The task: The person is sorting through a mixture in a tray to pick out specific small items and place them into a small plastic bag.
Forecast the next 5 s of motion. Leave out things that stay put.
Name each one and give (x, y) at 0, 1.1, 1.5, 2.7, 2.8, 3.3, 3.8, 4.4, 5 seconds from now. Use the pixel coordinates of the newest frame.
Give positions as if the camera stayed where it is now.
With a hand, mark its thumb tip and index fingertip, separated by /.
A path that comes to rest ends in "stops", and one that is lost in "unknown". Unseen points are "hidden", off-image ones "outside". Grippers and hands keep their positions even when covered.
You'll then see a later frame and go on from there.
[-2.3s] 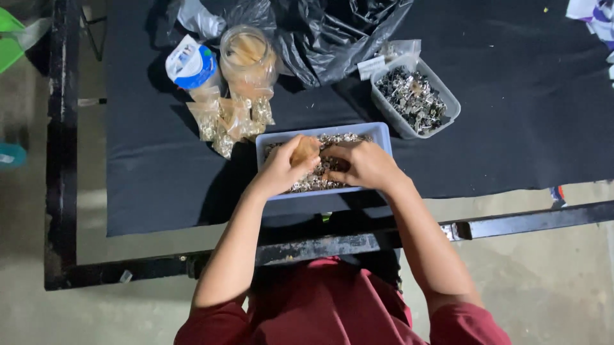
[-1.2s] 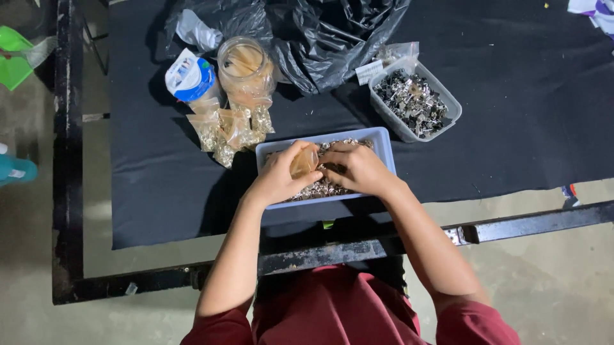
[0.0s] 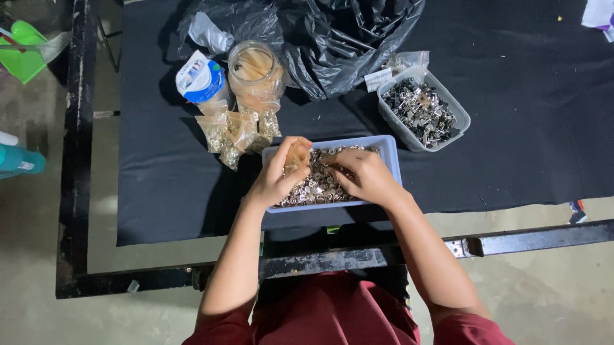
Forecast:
small amber plastic zip bag: (296, 159) (301, 163) (295, 154) (303, 158) (304, 159) (305, 160) (305, 161) (309, 168) (314, 181)
left hand: (311, 166)/(311, 143) (319, 170)/(315, 159) (310, 156)/(308, 158) (314, 164)/(310, 155) (314, 165)/(310, 156) (316, 169)/(313, 158) (318, 169)/(314, 158) (318, 174)/(317, 162) (318, 182)/(320, 172)
right hand: (329, 173)/(327, 165) (332, 172)/(331, 169) (323, 190)/(322, 172) (332, 182)/(328, 172) (332, 177)/(328, 171) (329, 188)/(323, 169) (328, 172)/(330, 166) (332, 172)/(333, 166) (326, 185)/(329, 178)

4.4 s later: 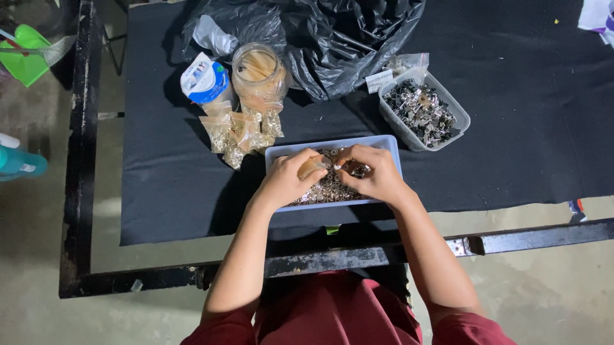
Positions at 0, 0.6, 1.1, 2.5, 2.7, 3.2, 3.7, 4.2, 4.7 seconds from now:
small amber plastic zip bag: (313, 168) (317, 181) (323, 185) (308, 159) (307, 158) (308, 160) (314, 176) (307, 164) (309, 164)
left hand: (322, 173)/(320, 161) (322, 182)/(323, 171) (329, 187)/(333, 177) (319, 158)/(316, 154) (317, 155)/(314, 153) (316, 159)/(317, 159) (328, 176)/(331, 168) (317, 170)/(317, 149) (314, 176)/(319, 145)
right hand: (336, 171)/(337, 165) (330, 183)/(333, 177) (331, 186)/(335, 176) (330, 183)/(328, 166) (331, 183)/(329, 172) (337, 167)/(333, 165) (335, 173)/(334, 173) (341, 164)/(347, 158) (332, 179)/(327, 167)

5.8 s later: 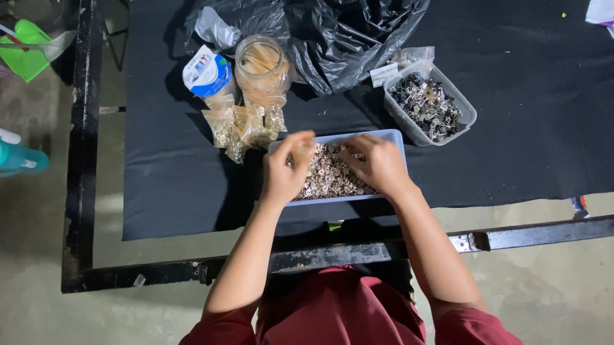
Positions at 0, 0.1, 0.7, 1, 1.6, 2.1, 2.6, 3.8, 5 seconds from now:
small amber plastic zip bag: (302, 155) (292, 146) (285, 145) (288, 148) (275, 145) (276, 146) (278, 147) (296, 146) (286, 143)
left hand: (316, 153)/(315, 136) (302, 145)/(295, 117) (297, 141)/(287, 130) (302, 143)/(301, 133) (278, 138)/(277, 128) (286, 140)/(284, 130) (287, 140)/(286, 130) (309, 149)/(306, 141) (296, 143)/(294, 135)
right hand: (341, 154)/(342, 145) (335, 170)/(333, 157) (330, 154)/(329, 146) (329, 153)/(328, 147) (310, 173)/(305, 162) (301, 176)/(300, 169) (294, 184)/(297, 181) (331, 158)/(330, 157) (324, 158)/(316, 152)

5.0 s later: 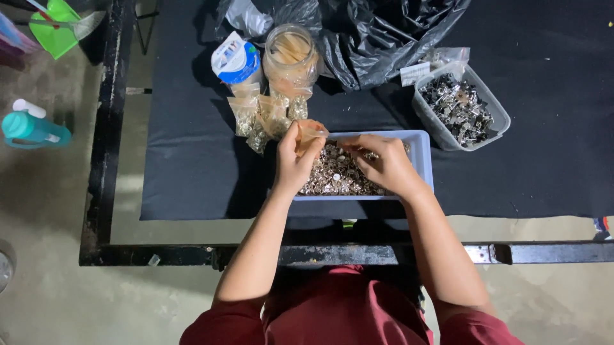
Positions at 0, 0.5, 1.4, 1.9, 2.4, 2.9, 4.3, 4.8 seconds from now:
left hand: (321, 138)/(319, 130) (326, 139)/(322, 131) (320, 136)/(319, 128) (310, 132)/(308, 124) stops
right hand: (349, 156)/(341, 148) (345, 164)/(341, 154) (337, 175)/(334, 158) (307, 191)/(311, 178) (349, 177)/(349, 171) (301, 191)/(306, 185) (336, 182)/(331, 176) (310, 185)/(314, 183)

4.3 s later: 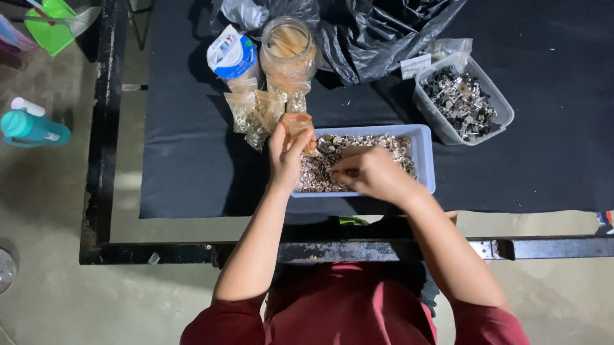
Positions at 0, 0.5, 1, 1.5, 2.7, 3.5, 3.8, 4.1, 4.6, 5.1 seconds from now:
small amber plastic zip bag: (302, 133) (301, 132) (301, 132) (310, 136) (346, 156) (346, 157) (346, 159) (352, 154) (443, 164) (444, 166)
left hand: (312, 128)/(310, 117) (311, 127)/(308, 116) (311, 127)/(308, 117) (324, 133)/(321, 121) (356, 167)/(358, 151) (356, 170)/(357, 153) (355, 169)/(358, 154) (366, 160)/(367, 144) (425, 156)/(426, 144) (397, 180)/(401, 169)
right hand: (337, 177)/(332, 171) (311, 180)/(315, 178) (306, 181)/(305, 178) (330, 175)/(326, 176) (369, 154)/(364, 145) (367, 158)/(361, 154) (369, 158)/(367, 143) (381, 168)/(387, 140) (431, 160)/(424, 160) (436, 158)/(428, 166)

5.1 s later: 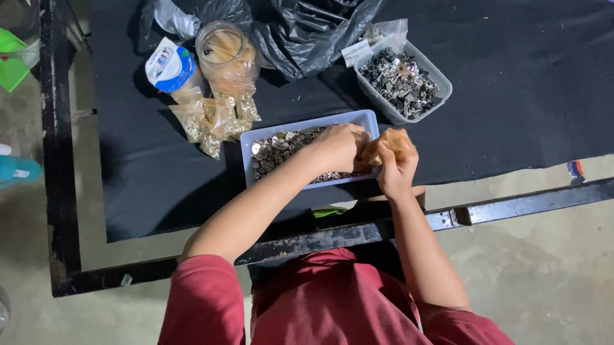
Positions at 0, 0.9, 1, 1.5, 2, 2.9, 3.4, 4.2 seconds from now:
small amber plastic zip bag: (390, 147) (384, 148) (382, 148) (377, 150) (359, 141) (348, 130) (347, 123) (342, 139)
left hand: (352, 166)/(355, 155) (329, 141)/(335, 132) (329, 142)/(332, 132) (327, 138)/(334, 134) (326, 136)/(335, 136) (327, 138)/(332, 140) (320, 118)/(323, 123) (331, 136)/(332, 133)
right hand: (380, 139)/(375, 148) (374, 139)/(370, 152) (372, 138)/(368, 150) (364, 143)/(365, 152) (354, 142)/(348, 132) (343, 131)/(344, 135) (345, 132)/(338, 121) (333, 149)/(329, 133)

